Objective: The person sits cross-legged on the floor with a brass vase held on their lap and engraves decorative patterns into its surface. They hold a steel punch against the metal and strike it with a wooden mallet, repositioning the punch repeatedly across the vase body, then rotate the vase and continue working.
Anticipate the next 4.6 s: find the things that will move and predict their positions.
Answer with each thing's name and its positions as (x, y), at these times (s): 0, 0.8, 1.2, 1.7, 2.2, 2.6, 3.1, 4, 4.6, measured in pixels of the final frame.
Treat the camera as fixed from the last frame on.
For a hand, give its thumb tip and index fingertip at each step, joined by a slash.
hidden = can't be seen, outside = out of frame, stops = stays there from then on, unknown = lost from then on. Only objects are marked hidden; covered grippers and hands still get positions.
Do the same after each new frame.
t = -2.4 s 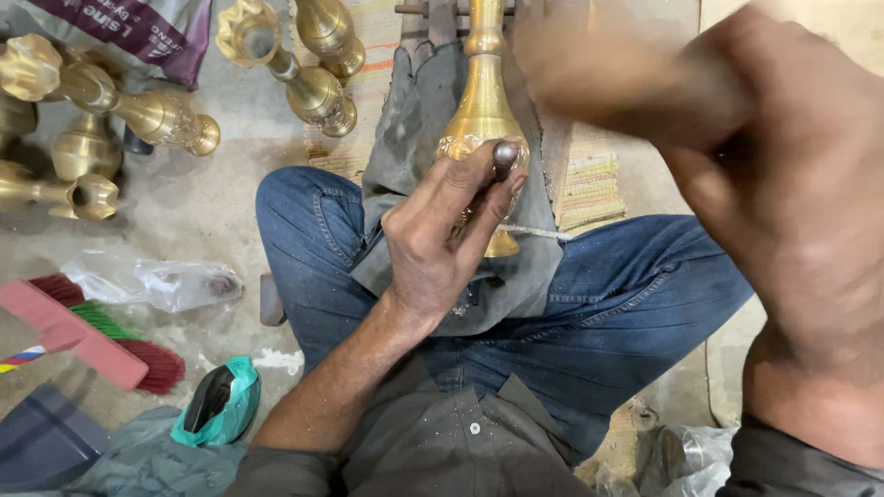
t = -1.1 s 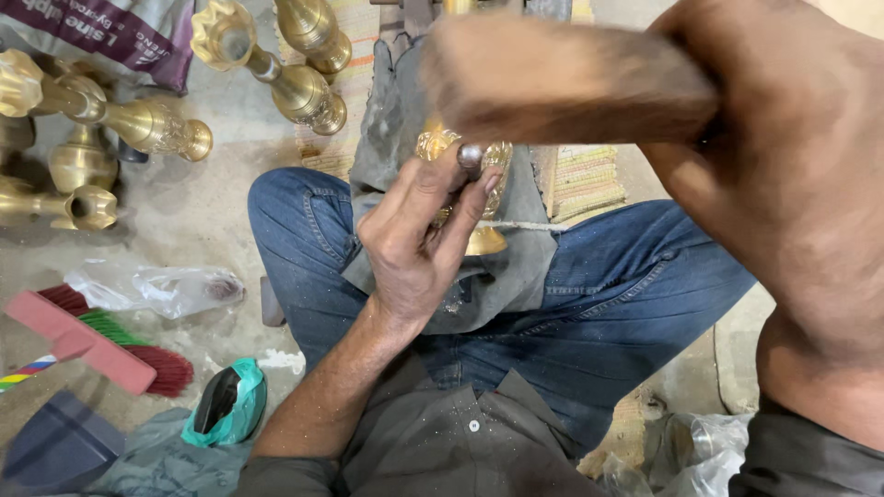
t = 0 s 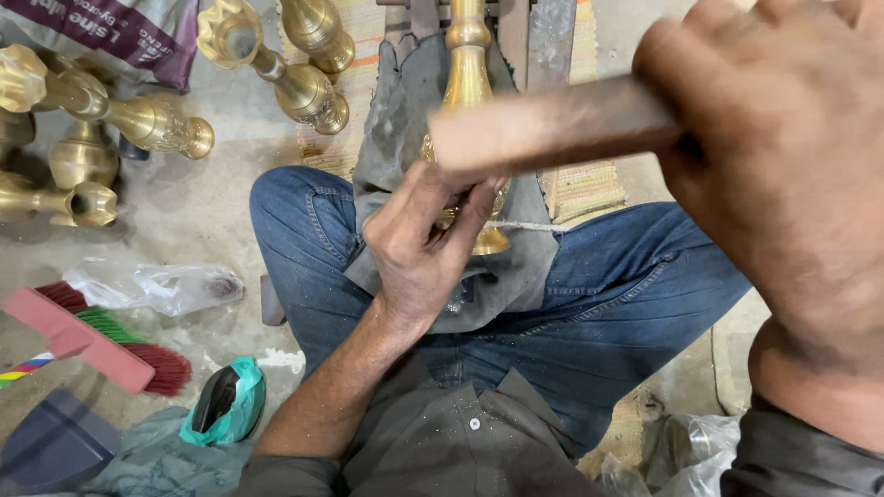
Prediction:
engraved brass vase: (467, 94) (467, 94) (467, 94) (467, 94) (470, 132) stops
steel punch: hidden hidden (475, 168) (473, 171) (383, 73) (407, 61) (480, 150) (483, 172) (485, 77)
wooden mallet block: (594, 121) (585, 132) (619, 70) (603, 85) (535, 106) (525, 93) (565, 104) (578, 117) outside
left hand: (492, 183)/(474, 154) (493, 188)/(475, 158) (491, 186)/(471, 161) (496, 189)/(477, 157) (388, 75)/(383, 42) (408, 58)/(405, 33) (501, 187)/(489, 155) (496, 190)/(483, 151) (489, 122)/(476, 81)
right hand: (658, 114)/(666, 88) (642, 124)/(650, 86) (674, 116)/(668, 98) (662, 119)/(666, 101) (506, 164)/(528, 66) (486, 171)/(525, 86) (592, 135)/(605, 71) (615, 104)/(633, 85) outside

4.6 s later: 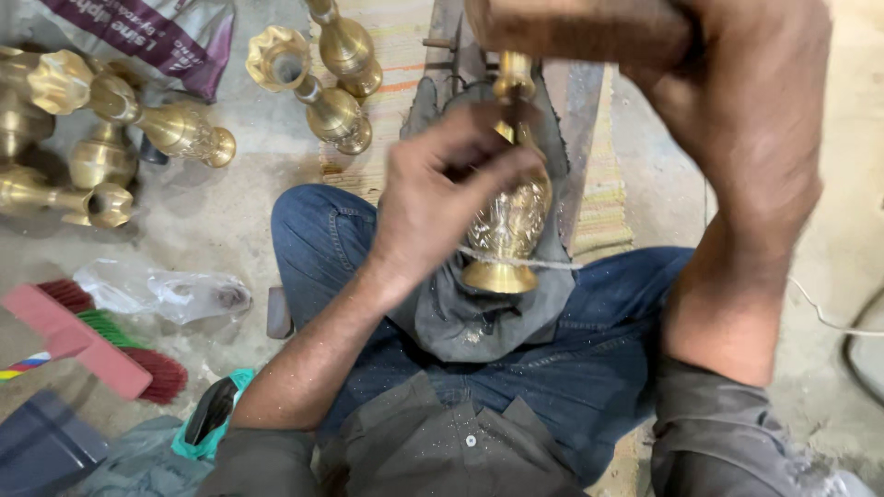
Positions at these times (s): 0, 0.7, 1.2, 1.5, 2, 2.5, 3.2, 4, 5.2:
steel punch: (517, 121) (538, 152) (539, 150) (539, 153) (508, 145) (520, 161) (487, 126) (519, 122) (517, 132)
wooden mallet block: (601, 28) (763, 42) (632, 86) (633, 84) (633, 76) (636, 87) (657, 47) (653, 32) (579, 58)
left hand: (517, 163)/(508, 124) (531, 190)/(531, 138) (533, 190)/(532, 138) (535, 194)/(533, 141) (518, 181)/(524, 134) (518, 194)/(528, 148) (504, 151)/(499, 103) (529, 151)/(527, 107) (528, 154)/(530, 114)
right hand: (660, 64)/(673, 35) (649, 70)/(692, 58) (647, 97)/(706, 86) (643, 100)/(686, 80) (648, 97)/(683, 81) (651, 96)/(684, 87) (659, 91)/(696, 63) (609, 37)/(628, 35) (585, 72)/(625, 61)

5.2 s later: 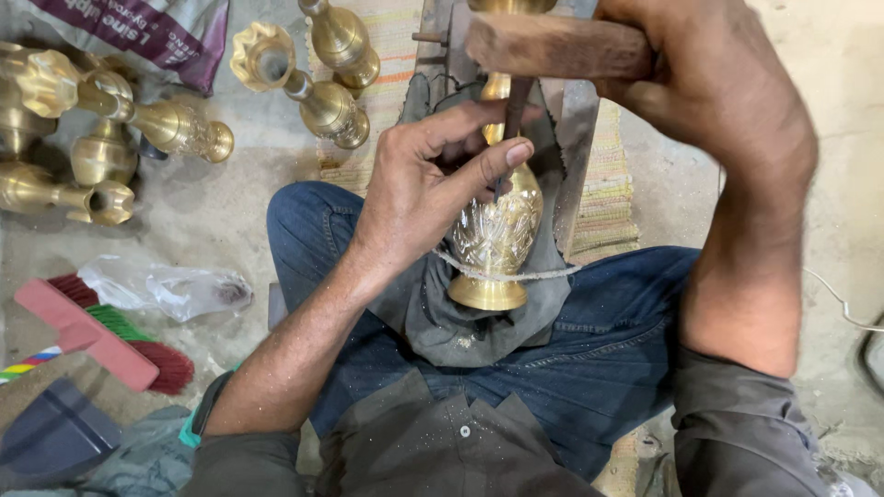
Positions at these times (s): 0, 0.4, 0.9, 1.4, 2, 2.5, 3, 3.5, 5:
steel punch: (511, 131) (511, 130) (514, 137) (515, 139) (501, 140) (517, 137) (510, 161) (516, 160) (531, 138)
wooden mallet block: (580, 48) (626, 29) (572, 48) (633, 32) (576, 39) (654, 44) (630, 89) (649, 64) (639, 74)
left hand: (522, 155)/(526, 111) (521, 159)/(528, 115) (522, 166)/(531, 120) (521, 167)/(534, 121) (514, 168)/(522, 121) (525, 169)/(527, 128) (516, 197)/(516, 144) (520, 199)/(516, 152) (534, 164)/(543, 123)
right hand: (587, 64)/(630, 52) (589, 69)/(627, 53) (585, 74)/(622, 70) (584, 69)/(622, 70) (609, 62)/(642, 56) (642, 89)/(680, 66) (661, 122)/(679, 89) (669, 115)/(696, 102) (648, 95)/(702, 89)

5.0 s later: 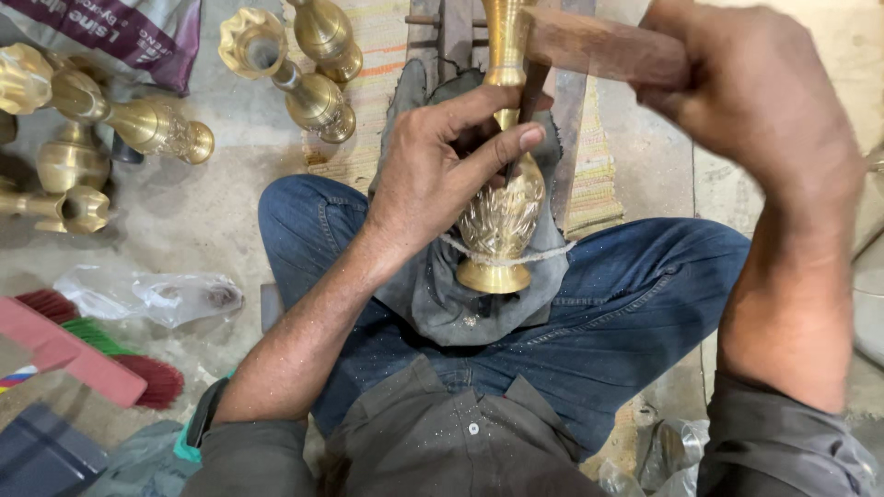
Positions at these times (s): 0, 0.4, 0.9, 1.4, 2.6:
engraved brass vase: (504, 173) (504, 173) (504, 173) (504, 173) (503, 139)
steel punch: (526, 115) (507, 113) (510, 112) (510, 114) hidden
wooden mallet block: (622, 51) (666, 17) (611, 35) (655, 21) (555, 201)
left hand: (532, 139)/(536, 100) (517, 137)/(525, 102) (518, 141)/(527, 105) (516, 136)/(525, 98) (459, 250)/(468, 229)
right hand: (630, 71)/(680, 62) (647, 46)/(687, 56) (636, 56)/(659, 56) (625, 70)/(657, 38) (526, 255)/(547, 197)

